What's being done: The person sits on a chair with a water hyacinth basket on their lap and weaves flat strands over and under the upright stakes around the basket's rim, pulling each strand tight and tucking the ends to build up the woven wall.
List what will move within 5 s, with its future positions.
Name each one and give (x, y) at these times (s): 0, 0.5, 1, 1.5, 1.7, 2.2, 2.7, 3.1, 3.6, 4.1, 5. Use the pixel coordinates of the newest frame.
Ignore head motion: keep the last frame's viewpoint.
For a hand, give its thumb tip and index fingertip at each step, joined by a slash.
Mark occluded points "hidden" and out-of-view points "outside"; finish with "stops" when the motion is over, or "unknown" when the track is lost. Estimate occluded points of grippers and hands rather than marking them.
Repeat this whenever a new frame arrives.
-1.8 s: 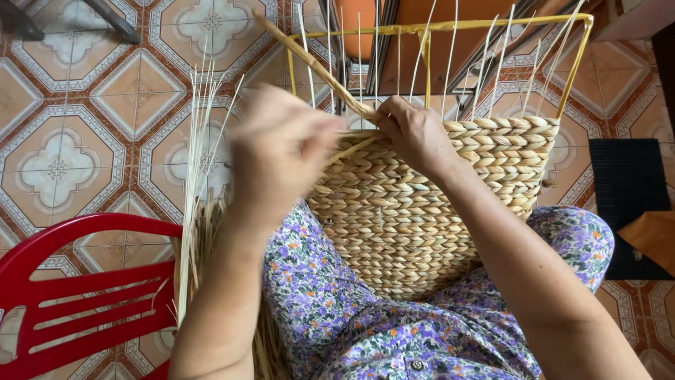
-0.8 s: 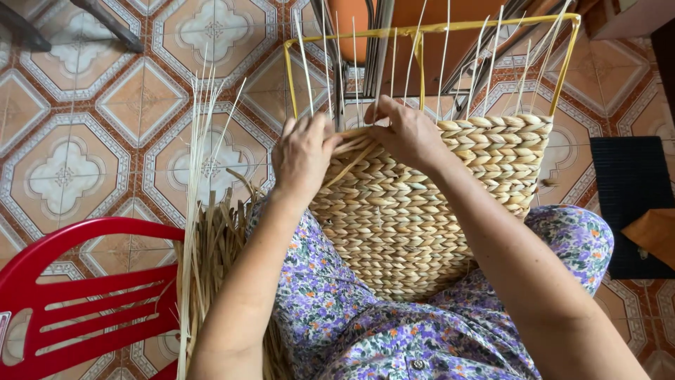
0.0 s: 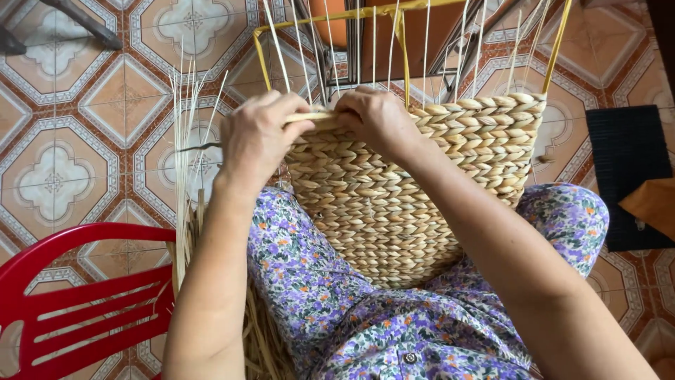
short thick water hyacinth strand: (311, 117) (312, 86) (310, 110) (332, 127) (337, 127) (271, 81) (282, 83) (310, 126) (309, 128) (274, 98) (274, 94)
long thin water hyacinth strand: (206, 147) (264, 134) (323, 151) hidden hidden hidden hidden (308, 140) (235, 136) (217, 79) (242, 91)
left hand: (311, 125)/(304, 114) (332, 82)/(339, 78) (278, 120)/(271, 63) (340, 138)/(328, 110) (321, 138)/(330, 119) (313, 116)/(316, 112) (338, 113)/(339, 108) (292, 122)/(289, 120) (310, 127)/(301, 121) (278, 111)/(270, 110) (273, 90)/(283, 92)
right hand: (339, 115)/(342, 109) (353, 106)/(361, 103) (344, 109)/(344, 106) (349, 96)/(351, 100) (362, 75)/(363, 78) (334, 105)/(339, 104) (338, 108)/(335, 101) (336, 104)/(340, 98) (332, 111)/(327, 104) (320, 108)/(325, 107) (320, 108)/(321, 108)

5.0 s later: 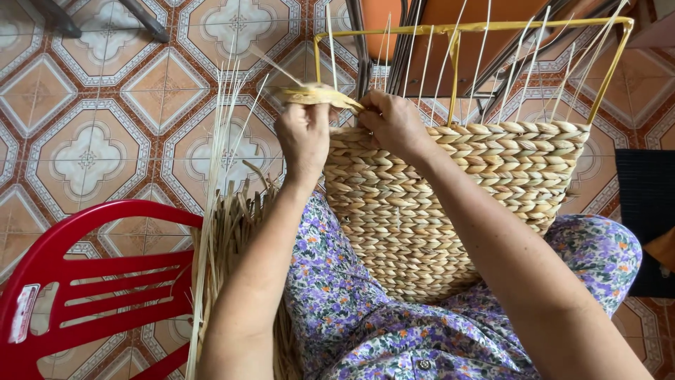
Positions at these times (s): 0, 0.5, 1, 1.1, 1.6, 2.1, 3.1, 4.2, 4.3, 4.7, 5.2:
woven water hyacinth basket on yellow frame: (447, 190) (447, 193) (447, 191) (445, 192) (449, 192) (443, 196) (441, 195) (420, 189) (422, 192) (430, 188) (434, 189)
short thick water hyacinth strand: (322, 97) (312, 112) (311, 140) (311, 141) (319, 117) (317, 103) (300, 137) stops
long thin water hyacinth strand: (295, 91) (271, 123) (314, 157) (310, 160) (315, 143) hidden hidden (284, 172) stops
long flat water hyacinth strands: hidden hidden hidden hidden hidden hidden hidden hidden hidden (228, 230) (196, 169)
left hand: (324, 93)/(331, 96) (325, 114)/(307, 78) (280, 148)/(273, 144) (282, 127)/(266, 108) (327, 118)/(310, 113) (346, 142)/(343, 135) (288, 142)/(281, 145) (234, 214)/(232, 217) (243, 210)/(239, 218) (233, 201)/(222, 201) (197, 165)/(205, 156)
right hand: (362, 115)/(363, 115) (359, 126)/(353, 124) (358, 115)/(362, 117) (358, 116)/(359, 115) (342, 124)/(345, 118) (348, 123)/(346, 120) (324, 145)/(320, 132) (354, 145)/(343, 118) (353, 147)/(342, 121) stops

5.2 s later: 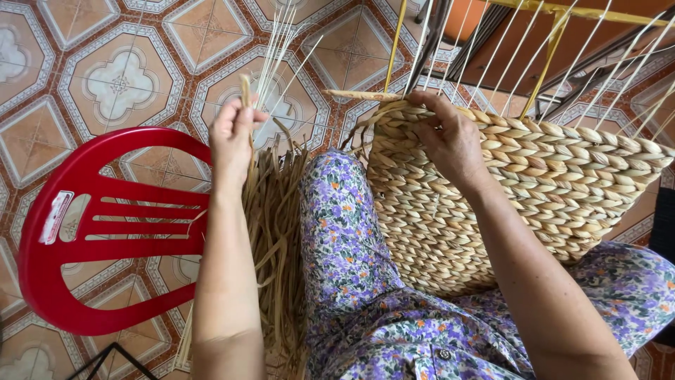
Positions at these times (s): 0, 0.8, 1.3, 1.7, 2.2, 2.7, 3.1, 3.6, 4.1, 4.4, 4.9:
woven water hyacinth basket on yellow frame: (496, 183) (487, 181) (500, 186) (500, 186) (500, 186) (500, 186) (500, 186) (488, 187) (480, 182) stops
short thick water hyacinth strand: (364, 95) (360, 96) (360, 96) (360, 96) (360, 96) (360, 96) (366, 98) (374, 100) (388, 101) (370, 97) (343, 90)
long flat water hyacinth strands: (247, 111) (216, 198) (280, 120) (465, 107) (538, 136) (588, 120) (410, 107) (273, 106) (295, 127) (299, 108) (303, 102)
left hand: (249, 106)/(258, 99) (272, 119)/(268, 119) (297, 121)/(289, 132) (483, 110)/(494, 95) (539, 122)/(551, 114) (620, 74)/(638, 72) outside (372, 76)/(374, 71) (381, 100)/(381, 98) (388, 111)/(387, 104) (388, 140)/(370, 99)
right hand: (416, 127)/(414, 96) (426, 138)/(421, 123) (421, 149)/(416, 139) (484, 133)/(470, 132) (539, 147)/(508, 160) (570, 133)/(586, 84) (511, 203)/(495, 200) (425, 99)/(422, 82) (412, 119)/(411, 119) (405, 130)/(407, 129) (403, 67)/(407, 74)

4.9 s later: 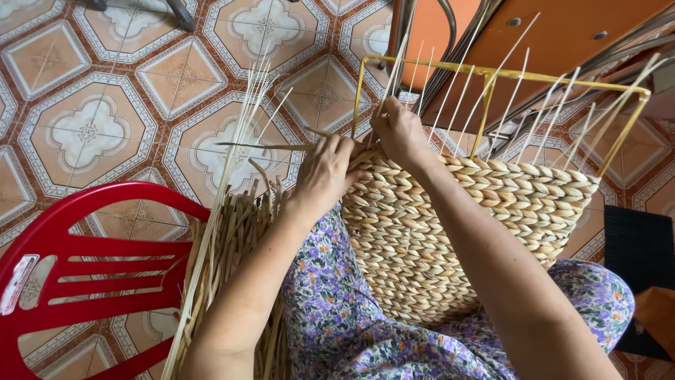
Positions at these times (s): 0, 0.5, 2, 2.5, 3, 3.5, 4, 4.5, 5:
long flat water hyacinth strands: (285, 148) (309, 150) (328, 103) (287, 122) (293, 86) (296, 84) (293, 109) (325, 129) (379, 103)
left hand: (367, 179)/(347, 143) (326, 137)/(321, 137) (320, 121)/(319, 122) (278, 127)/(252, 120) (350, 166)/(342, 160) (338, 138)/(342, 136) (344, 129)/(345, 126) (356, 145)/(363, 136) (339, 124)/(347, 124)
right hand: (376, 114)/(380, 119) (349, 145)/(350, 141) (371, 92)/(366, 93) (335, 150)/(343, 144) (307, 119)/(330, 124) (315, 117)/(334, 120) (340, 130)/(331, 113) (381, 116)/(380, 107) (385, 128)/(385, 122)

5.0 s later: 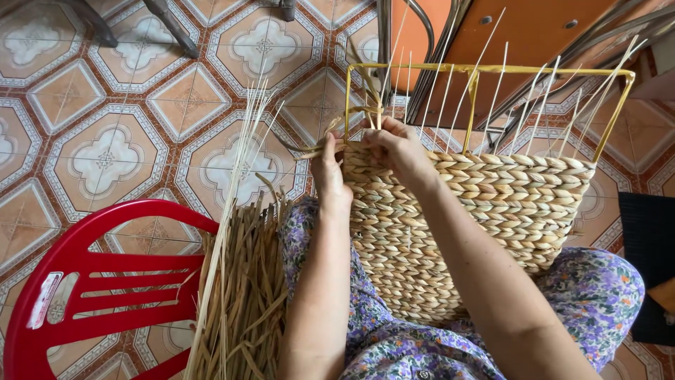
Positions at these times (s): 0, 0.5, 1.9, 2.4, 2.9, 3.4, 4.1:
long flat water hyacinth strands: (364, 111) (374, 120) (486, 181) (396, 228) (426, 246) (413, 241) (409, 223)
left hand: (328, 135)/(337, 134) (341, 142)/(339, 138) (336, 144)/(333, 137) (336, 145)/(336, 140) (353, 138)/(351, 134) (350, 140)/(347, 126) (356, 137)/(357, 136)
right hand: (371, 134)/(371, 128) (379, 142)/(369, 139) (522, 193)/(525, 200) (447, 281)/(435, 290) (413, 158)/(402, 149) (365, 136)/(365, 132) (463, 128)/(447, 117)

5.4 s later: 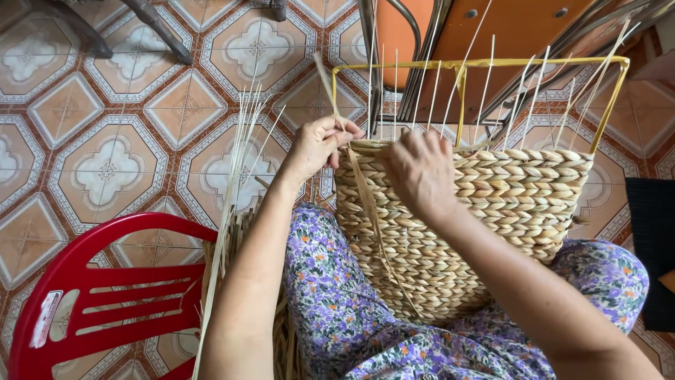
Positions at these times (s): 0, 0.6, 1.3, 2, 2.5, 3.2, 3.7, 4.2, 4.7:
long flat water hyacinth strands: (374, 222) (431, 127) (473, 70) (472, 167) (486, 161) (500, 158) (491, 194) (442, 204) (446, 201)
left hand: (352, 134)/(357, 129) (366, 147)/(369, 140) (359, 137)/(363, 133) (359, 127)/(363, 124) (371, 131)/(364, 126) (382, 144)/(378, 143) (370, 140)/(377, 128) (382, 148)/(386, 143) (385, 131)/(389, 129)
right hand: (383, 155)/(390, 147) (429, 116)/(428, 117) (412, 122)/(407, 130) (401, 154)/(408, 152) (370, 158)/(392, 148) (400, 135)/(394, 124) (388, 122)/(383, 115) (454, 116)/(450, 90) (409, 152)/(425, 151)

